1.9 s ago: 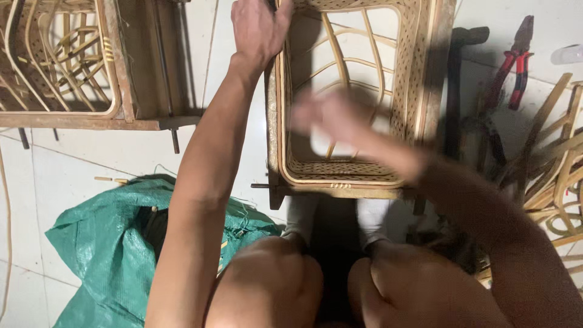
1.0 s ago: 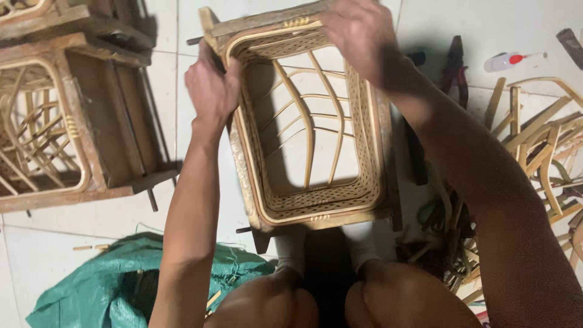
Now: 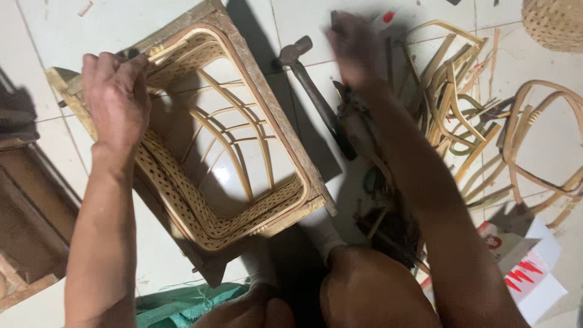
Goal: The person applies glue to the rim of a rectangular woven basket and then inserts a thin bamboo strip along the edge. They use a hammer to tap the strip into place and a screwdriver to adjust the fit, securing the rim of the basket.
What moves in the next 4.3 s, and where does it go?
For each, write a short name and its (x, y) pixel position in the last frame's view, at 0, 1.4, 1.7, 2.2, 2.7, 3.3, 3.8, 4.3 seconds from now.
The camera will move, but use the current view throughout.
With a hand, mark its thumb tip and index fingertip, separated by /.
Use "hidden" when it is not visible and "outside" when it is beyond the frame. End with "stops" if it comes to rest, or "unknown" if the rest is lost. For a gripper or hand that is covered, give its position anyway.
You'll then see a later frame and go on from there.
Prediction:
woven basket in wooden mold: (214, 137) (206, 127) (214, 124) (220, 126) (216, 125) (212, 125) (215, 130) (223, 133)
pruning shears with orange and black handles: (351, 114) (345, 101) (360, 109) (384, 125) (486, 71) (439, 90) (371, 124) (415, 97)
thin bamboo rim strip: (173, 47) (155, 37) hidden hidden hidden (170, 32) (166, 36) (175, 42)
left hand: (138, 63)/(146, 59) (129, 64)/(129, 47) (134, 63)/(138, 49) (134, 62)/(137, 45) (134, 62)/(137, 45) (131, 52)/(135, 45) (138, 61)/(139, 43) (145, 63)/(147, 38)
right hand: (321, 40)/(329, 27) (345, 129)/(369, 91) (350, 134)/(370, 109) (376, 138)/(387, 113) (490, 71)/(483, 75) (427, 96)/(425, 98) (358, 133)/(370, 127) (390, 115)/(380, 104)

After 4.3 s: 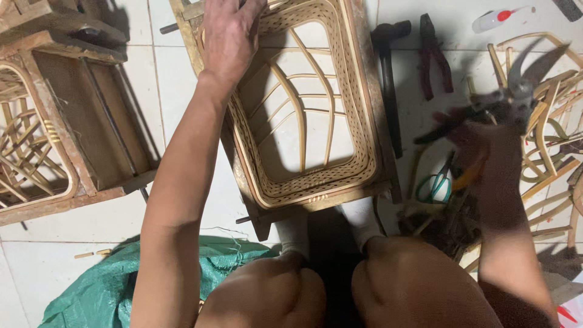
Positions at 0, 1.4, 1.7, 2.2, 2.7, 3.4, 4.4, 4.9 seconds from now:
woven basket in wooden mold: (296, 102) (292, 100) (289, 102) (291, 101) (291, 100) (287, 109) (292, 98) (290, 97)
pruning shears with orange and black handles: (506, 108) (296, 50) (290, 52) (311, 60) (447, 130) (442, 123) stops
thin bamboo rim strip: (282, 5) (277, 7) (270, 8) (285, 8) (291, 0) (284, 9) (295, 12) (294, 11)
left hand: (249, 19)/outside (255, 25)/outside (252, 26)/outside (250, 29)/outside (274, 26)/(272, 12) (270, 25)/(258, 16) (276, 36)/(277, 21) (277, 35)/(277, 23)
right hand: (466, 123)/(457, 111) (287, 65)/(286, 54) (281, 65)/(281, 52) (302, 69)/(309, 67) (429, 142)/(461, 126) (314, 28)/(307, 36) (287, 12)/(287, 16) (283, 14)/(281, 14)

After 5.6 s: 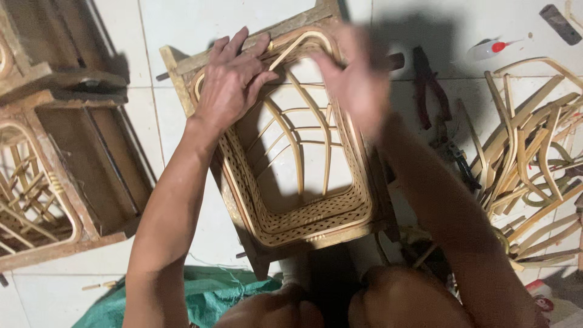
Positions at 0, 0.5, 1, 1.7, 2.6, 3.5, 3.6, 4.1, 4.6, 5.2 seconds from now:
woven basket in wooden mold: (284, 138) (279, 128) (274, 123) (281, 151) (280, 144) (280, 151) (278, 146) stops
hammer: (390, 105) (390, 105) (390, 105) (390, 105) (374, 112) (364, 85) (374, 82) (375, 88) (376, 91) (378, 95)
thin bamboo rim strip: (287, 52) hidden hidden (263, 63) (265, 60) (266, 64) (263, 62) (263, 67) (264, 63) (265, 57)
left hand: (276, 78)/(260, 78) (257, 66)/(250, 64) (239, 61)/(238, 63) (255, 87)/(244, 87) (257, 80)/(250, 71) (256, 82)/(248, 76) (255, 85)/(246, 84) (256, 81)/(247, 83) unknown

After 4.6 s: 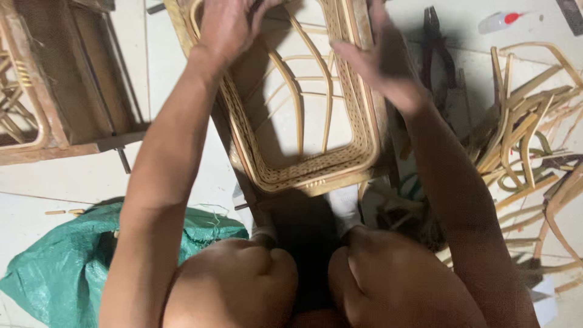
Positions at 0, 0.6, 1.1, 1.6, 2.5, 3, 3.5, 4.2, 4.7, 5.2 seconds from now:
woven basket in wooden mold: (286, 98) (287, 97) (289, 101) (295, 98) (297, 93) (301, 93) (301, 94) (293, 91) (300, 91) (306, 90)
pruning shears with orange and black handles: (437, 133) (437, 133) (437, 133) (437, 133) (446, 133) (482, 124) (297, 55) (288, 43) (289, 49) (428, 78)
thin bamboo rim strip: (285, 4) outside outside outside outside outside outside outside outside outside
right hand: (332, 47)/outside (292, 18)/(299, 11) outside/(273, 5) (405, 14)/(405, 14) (419, 153)/(460, 141) (436, 168)/(433, 160) (285, 76)/(287, 61) (280, 70)/(285, 38) (282, 69)/(286, 55) (407, 87)/(398, 78)

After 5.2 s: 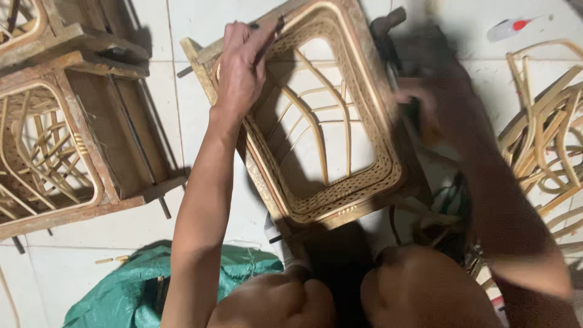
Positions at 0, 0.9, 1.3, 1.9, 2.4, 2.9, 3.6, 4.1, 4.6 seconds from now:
woven basket in wooden mold: (312, 114) (305, 128) (303, 124) (303, 121) (301, 121) (300, 129) (297, 131) (290, 115) (304, 115)
pruning shears with orange and black handles: (428, 87) (454, 123) stops
thin bamboo rim strip: (291, 23) (289, 36) (286, 31) (291, 36) (288, 35) (286, 38) (273, 40) hidden hidden
left hand: (263, 47)/(275, 29) (277, 53)/(263, 48) (272, 60)/(263, 49) (278, 62)/(276, 49) (275, 61)/(270, 50) (277, 66)/(267, 64) (268, 63)/(260, 52) unknown
right hand: (409, 97)/(399, 90) (345, 77)/(336, 80) (277, 32)/(284, 45) (280, 41)/(282, 47) (280, 39)/(282, 45) (297, 49)/(307, 37) (385, 148)/(376, 122) (325, 217)/(313, 212) (317, 217)/(307, 215)

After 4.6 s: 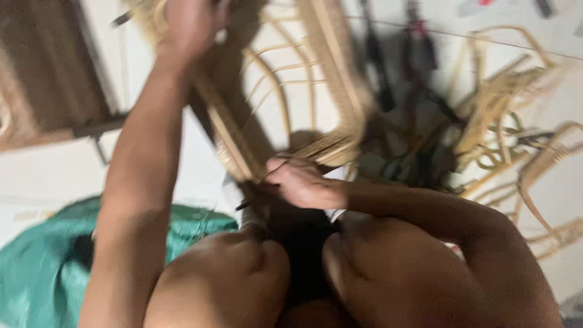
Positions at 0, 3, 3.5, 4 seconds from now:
woven basket in wooden mold: (273, 77) hidden (256, 81) (266, 78)
hammer: (376, 55) (364, 183) (404, 158) (356, 194)
right hand: (277, 186)/(267, 184) (345, 197)/(333, 177) (393, 162)/(394, 147) (341, 198)/(337, 169)

